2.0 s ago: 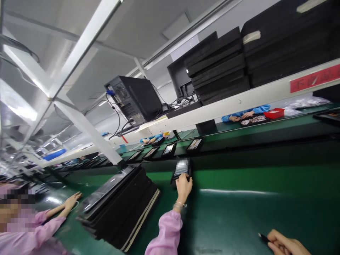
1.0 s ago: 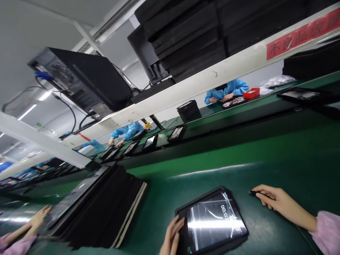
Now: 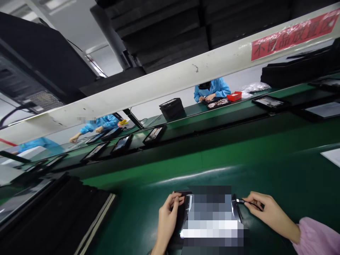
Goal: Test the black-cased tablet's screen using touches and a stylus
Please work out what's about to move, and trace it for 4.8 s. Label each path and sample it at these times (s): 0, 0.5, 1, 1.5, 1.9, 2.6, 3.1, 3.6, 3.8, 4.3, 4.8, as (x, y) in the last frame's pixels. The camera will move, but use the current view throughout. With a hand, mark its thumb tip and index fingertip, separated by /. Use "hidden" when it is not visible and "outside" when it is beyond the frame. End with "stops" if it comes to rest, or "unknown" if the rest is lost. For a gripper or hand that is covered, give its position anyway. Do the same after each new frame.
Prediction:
left hand: (179, 196)/(181, 196) (181, 197)/(183, 198) (201, 209)/(204, 199) (221, 231)/(222, 227) (237, 251)/(231, 241) (227, 244)/(227, 243) (227, 240)/(225, 238) (232, 245)/(228, 241) (233, 246)/(229, 244) (233, 247)/(229, 245) (232, 239)/(227, 228)
right hand: (246, 202)/(246, 208) (245, 202)/(239, 203) (245, 193)/(242, 195) (241, 195)/(245, 207) (241, 197)/(244, 208) (241, 201)/(247, 211) (242, 201)/(244, 208) (242, 201)/(243, 208) (242, 201)/(243, 207) (242, 201)/(243, 208) (242, 200)/(241, 204)

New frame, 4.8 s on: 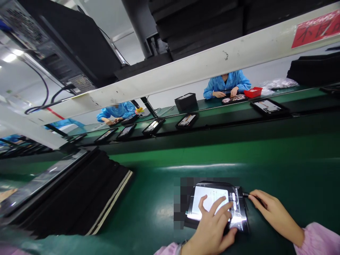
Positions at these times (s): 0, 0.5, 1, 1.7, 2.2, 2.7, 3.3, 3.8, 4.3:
black-cased tablet: (212, 206) (212, 206) (213, 206) (219, 207) stops
left hand: (237, 229)/(233, 218) (243, 233)/(238, 212) (187, 181)/(190, 175) (189, 183)/(192, 183) (189, 184)/(191, 183) stops

